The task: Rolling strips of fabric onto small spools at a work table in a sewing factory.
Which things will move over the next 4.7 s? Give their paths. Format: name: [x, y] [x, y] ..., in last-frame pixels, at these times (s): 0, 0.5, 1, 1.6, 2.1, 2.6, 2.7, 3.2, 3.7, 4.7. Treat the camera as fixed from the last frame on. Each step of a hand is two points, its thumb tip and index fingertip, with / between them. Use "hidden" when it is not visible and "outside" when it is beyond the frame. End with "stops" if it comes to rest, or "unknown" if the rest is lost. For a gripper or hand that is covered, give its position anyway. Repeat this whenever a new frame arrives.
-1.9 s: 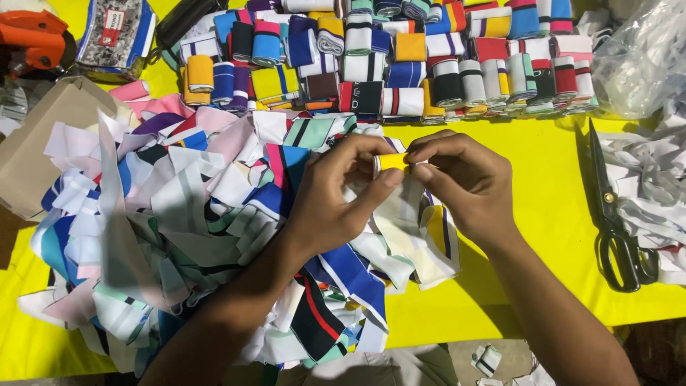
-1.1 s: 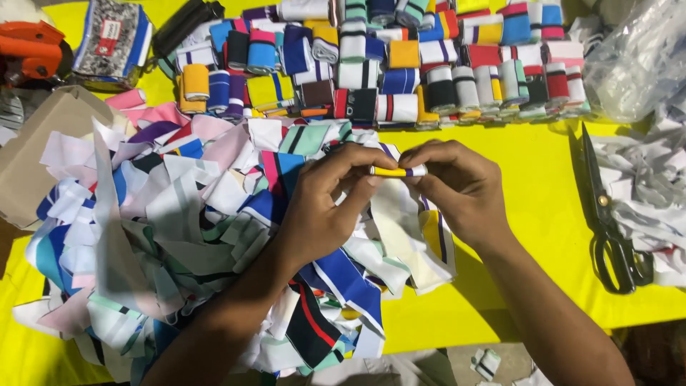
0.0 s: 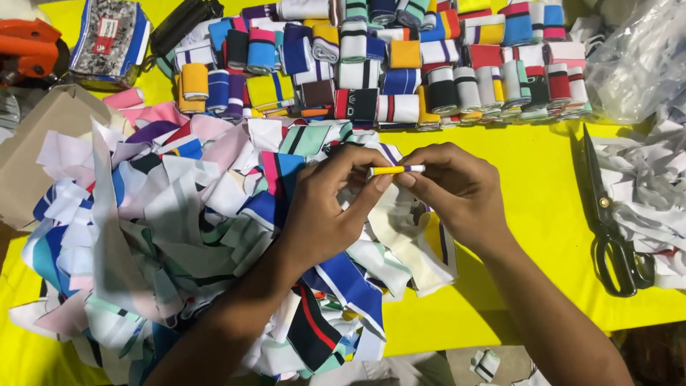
yellow, purple and white striped fabric roll: [397, 169] [399, 180] [393, 167] [397, 168] [397, 169] [396, 175] [398, 173] [380, 161] [386, 167] [397, 173]
left hand: [386, 178]/[389, 165] [371, 177]/[391, 167] [381, 180]/[388, 155] [387, 179]/[391, 164] [387, 175]/[389, 159] [378, 180]/[392, 160] [379, 187]/[393, 160] [377, 166]/[375, 151] [384, 175]/[381, 159] [383, 184]/[389, 157]
right hand: [408, 181]/[404, 162] [416, 181]/[409, 163] [405, 179]/[395, 155] [412, 174]/[403, 160] [407, 177]/[401, 156] [411, 182]/[404, 163] [416, 183]/[407, 167] [389, 198]/[400, 124] [396, 183]/[401, 137] [419, 179]/[414, 164]

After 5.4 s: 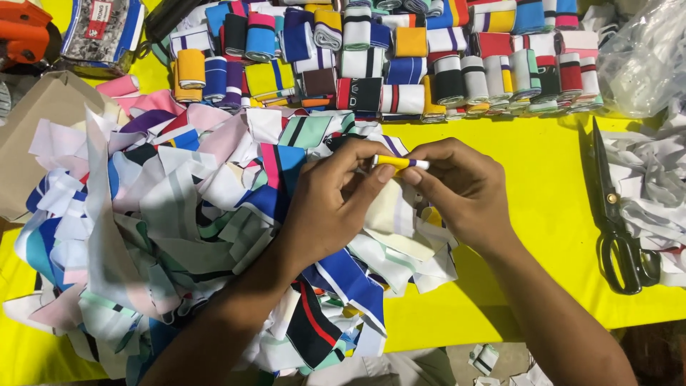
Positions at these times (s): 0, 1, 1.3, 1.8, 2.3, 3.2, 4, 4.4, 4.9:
left hand: [391, 174]/[390, 153] [401, 192]/[391, 131] [404, 191]/[387, 119] [389, 175]/[388, 158] [391, 192]/[399, 159] [392, 176]/[391, 151] [385, 173]/[385, 146] [388, 176]/[386, 152] [391, 180]/[388, 156]
right hand: [409, 176]/[406, 157] [409, 175]/[410, 144] [402, 176]/[398, 154] [404, 172]/[403, 152] [430, 171]/[419, 154] [406, 173]/[404, 153] [425, 173]/[414, 146] [410, 173]/[407, 155] [408, 175]/[405, 156]

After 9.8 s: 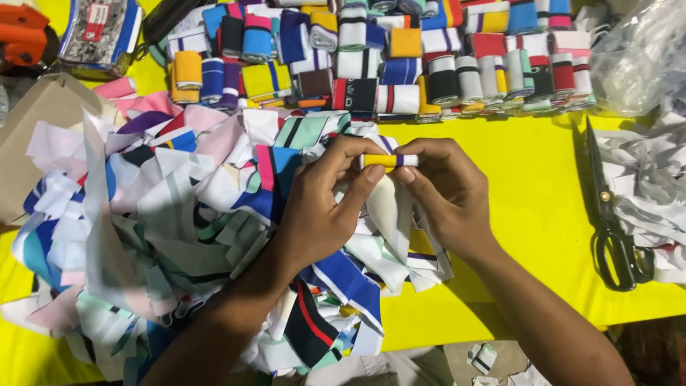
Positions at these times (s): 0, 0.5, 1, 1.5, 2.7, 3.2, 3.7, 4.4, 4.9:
yellow, purple and white striped fabric roll: [389, 161] [388, 161] [393, 165] [397, 163] [395, 163] [394, 162] [398, 167] [393, 163] [383, 173]
left hand: [379, 174]/[381, 151] [379, 170]/[375, 147] [386, 177]/[387, 161] [384, 178]/[389, 154] [385, 177]/[387, 157] [386, 178]/[387, 153] [391, 185]/[387, 148] [388, 182]/[386, 158] [397, 190]/[385, 141]
right hand: [404, 171]/[401, 149] [404, 174]/[400, 143] [406, 171]/[400, 152] [410, 171]/[403, 149] [408, 172]/[402, 154] [410, 171]/[403, 151] [413, 172]/[411, 150] [409, 172]/[403, 149] [397, 181]/[387, 159]

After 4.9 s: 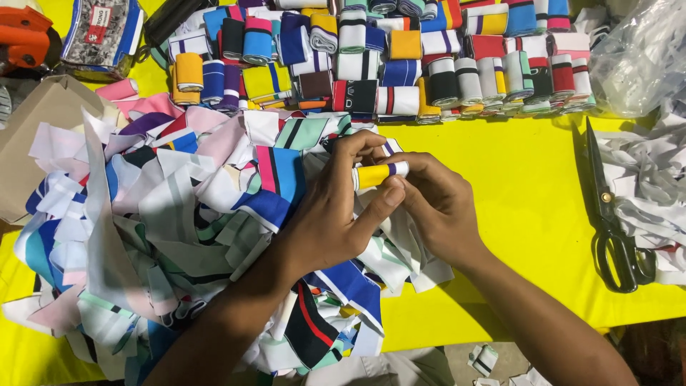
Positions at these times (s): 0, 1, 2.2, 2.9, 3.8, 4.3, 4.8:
yellow, purple and white striped fabric roll: [381, 174] [392, 161] [389, 164] [396, 166] [390, 166] [390, 165] [394, 169]
left hand: [394, 190]/[382, 142] [380, 176]/[380, 152] [382, 176]/[383, 160] [383, 180]/[388, 149] [386, 179]/[381, 158] [384, 181]/[383, 157] [377, 179]/[389, 158]
right hand: [395, 182]/[385, 160] [404, 174]/[403, 148] [398, 173]/[398, 151] [410, 174]/[406, 155] [400, 173]/[396, 153] [401, 175]/[400, 153] [412, 172]/[406, 155]

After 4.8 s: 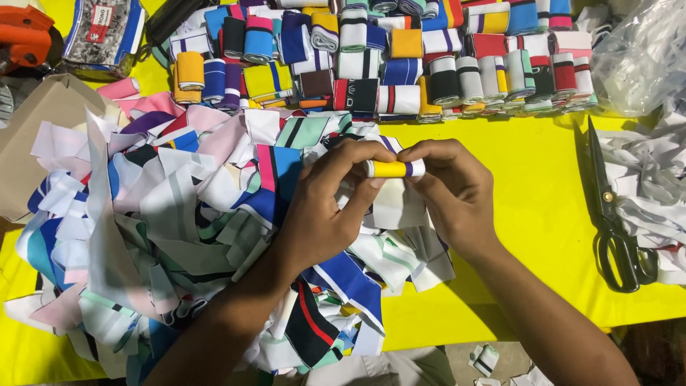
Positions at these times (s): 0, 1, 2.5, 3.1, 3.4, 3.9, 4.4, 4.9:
yellow, purple and white striped fabric roll: [394, 168] [388, 164] [393, 162] [388, 166] [389, 162] [392, 155] [411, 166] [420, 144]
left hand: [377, 178]/[389, 157] [383, 177]/[381, 156] [381, 173]/[383, 153] [379, 174]/[382, 146] [381, 173]/[379, 145] [386, 175]/[380, 154] [395, 195]/[395, 167] [401, 200]/[401, 182]
right hand: [413, 172]/[406, 154] [398, 175]/[396, 142] [399, 172]/[395, 151] [407, 176]/[397, 165] [400, 171]/[403, 139] [401, 165]/[414, 130] [422, 160]/[423, 130] [436, 138]/[431, 117]

